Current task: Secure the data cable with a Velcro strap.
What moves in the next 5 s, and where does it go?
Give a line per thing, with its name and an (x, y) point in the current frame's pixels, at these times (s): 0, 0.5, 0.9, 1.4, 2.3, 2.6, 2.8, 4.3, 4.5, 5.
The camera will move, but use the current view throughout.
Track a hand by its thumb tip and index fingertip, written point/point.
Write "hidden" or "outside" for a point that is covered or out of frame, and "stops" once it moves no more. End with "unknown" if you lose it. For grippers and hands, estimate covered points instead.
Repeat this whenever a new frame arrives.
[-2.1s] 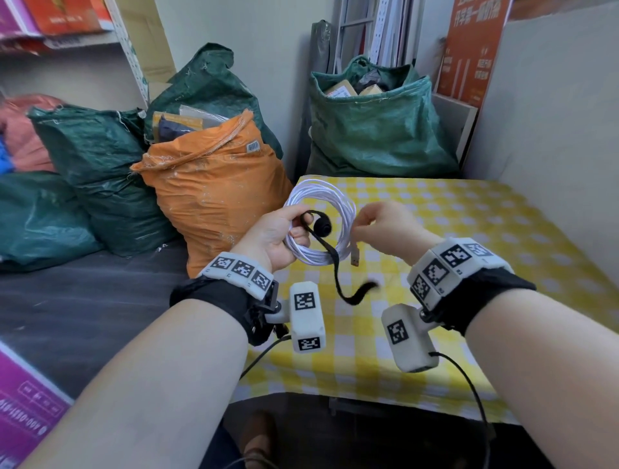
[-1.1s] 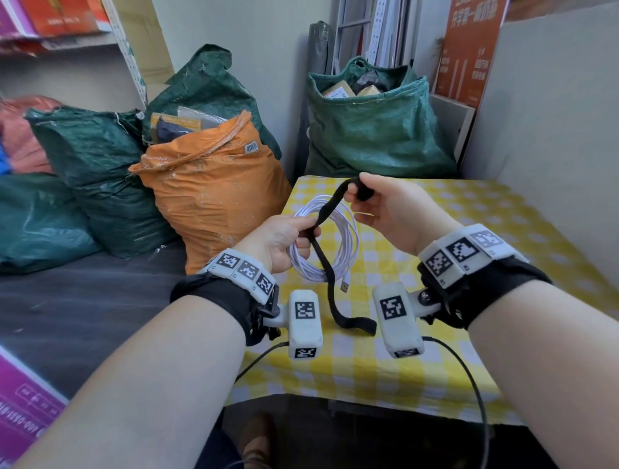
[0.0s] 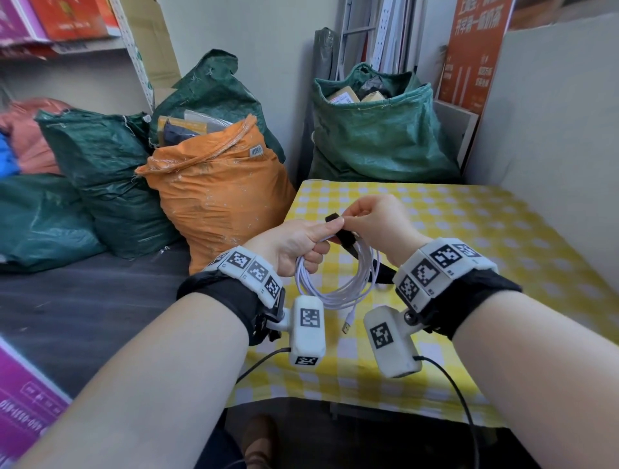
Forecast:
coiled white data cable: (338, 271) (338, 272) (339, 272) (342, 275) (344, 259) (344, 259) (346, 258) (342, 289) (346, 282) (351, 282)
black Velcro strap: (352, 246) (351, 245) (349, 241) (354, 241) (352, 241) (349, 247) (353, 247) (366, 244) (362, 243) (369, 241)
left hand: (341, 220)/(336, 239) (341, 235)/(346, 238) (339, 223)/(349, 237) (348, 231)/(354, 239) (339, 221)/(343, 219) (338, 221)/(341, 218) (340, 223)/(345, 221) (351, 246)/(353, 254) (352, 248)/(361, 243) (357, 246)/(363, 243)
right hand: (337, 219)/(341, 222) (338, 224)/(344, 227) (345, 218)/(349, 226) (365, 220)/(349, 223) (360, 253)/(345, 242) (357, 250)/(343, 245) (362, 256)/(346, 249) (382, 224)/(393, 216) (375, 236)/(383, 228) (358, 263)/(356, 267)

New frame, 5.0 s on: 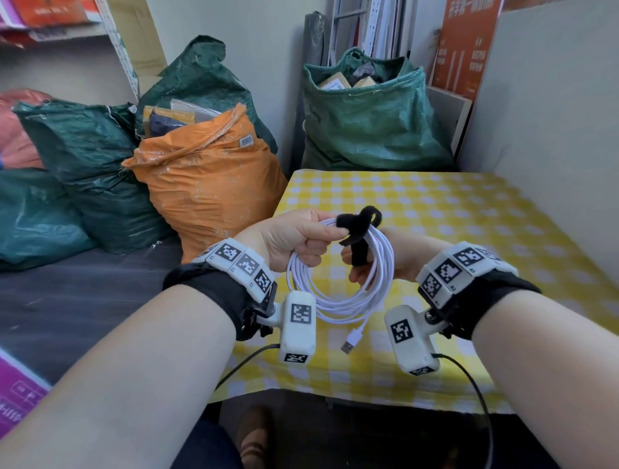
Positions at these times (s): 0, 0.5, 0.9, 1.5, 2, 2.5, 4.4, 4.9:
coiled white data cable: (340, 273) (346, 259) (332, 263) (328, 258) (328, 260) (331, 267) (344, 242) (331, 253)
black Velcro strap: (359, 230) (353, 217) (337, 227) (336, 233) (335, 237) (343, 235) (347, 225) (336, 236)
left hand: (346, 236)/(353, 233) (345, 215)/(360, 213) (332, 224)/(341, 224) (328, 222)/(334, 222) (327, 224)/(333, 224) (329, 219)/(334, 234) (335, 210)/(343, 205) (327, 226)/(332, 220)
right hand: (349, 253)/(347, 257) (356, 253)/(352, 257) (355, 226)/(343, 208) (365, 199)/(377, 214) (343, 239)/(332, 223) (339, 210)/(341, 221) (370, 236)/(366, 246) (350, 231)/(333, 222)

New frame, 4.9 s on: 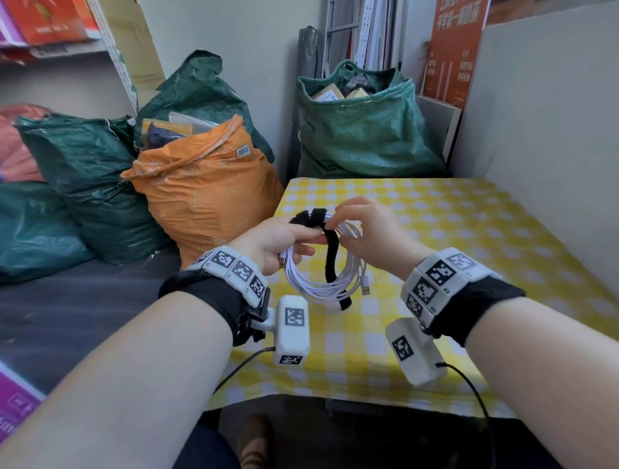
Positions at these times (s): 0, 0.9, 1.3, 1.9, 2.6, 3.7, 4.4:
coiled white data cable: (325, 258) (317, 275) (332, 281) (336, 268) (335, 273) (341, 272) (333, 266)
black Velcro strap: (330, 242) (354, 199) (331, 237) (333, 242) (321, 230) (329, 225) (325, 222)
left hand: (320, 232)/(326, 227) (319, 223)/(325, 230) (326, 232)/(337, 239) (330, 238)/(336, 232) (327, 223)/(335, 229) (341, 237)/(352, 226) (326, 226)/(335, 227)
right hand: (343, 237)/(326, 228) (348, 192)/(340, 203) (347, 222)/(347, 237) (354, 217)/(357, 224) (326, 234)/(330, 232) (350, 235)/(354, 248) (362, 239)/(339, 227)

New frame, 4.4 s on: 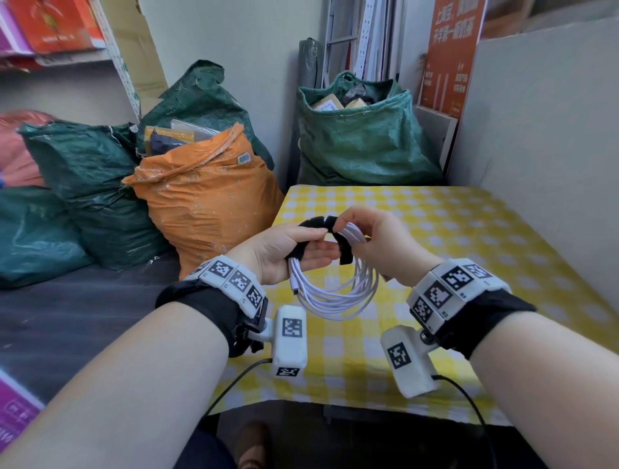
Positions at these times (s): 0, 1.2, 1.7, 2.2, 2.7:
coiled white data cable: (333, 271) (324, 282) (341, 270) (372, 235) (369, 205)
black Velcro strap: (325, 227) (332, 236) (338, 223) (371, 197) (366, 183)
left hand: (326, 231)/(335, 232) (332, 212)/(337, 232) (345, 200)/(341, 223) (349, 223)/(354, 222) (347, 209)/(354, 203)
right hand: (360, 244)/(338, 232) (344, 216)/(353, 208) (349, 217)/(344, 222) (392, 193)/(387, 205) (387, 203)/(393, 201)

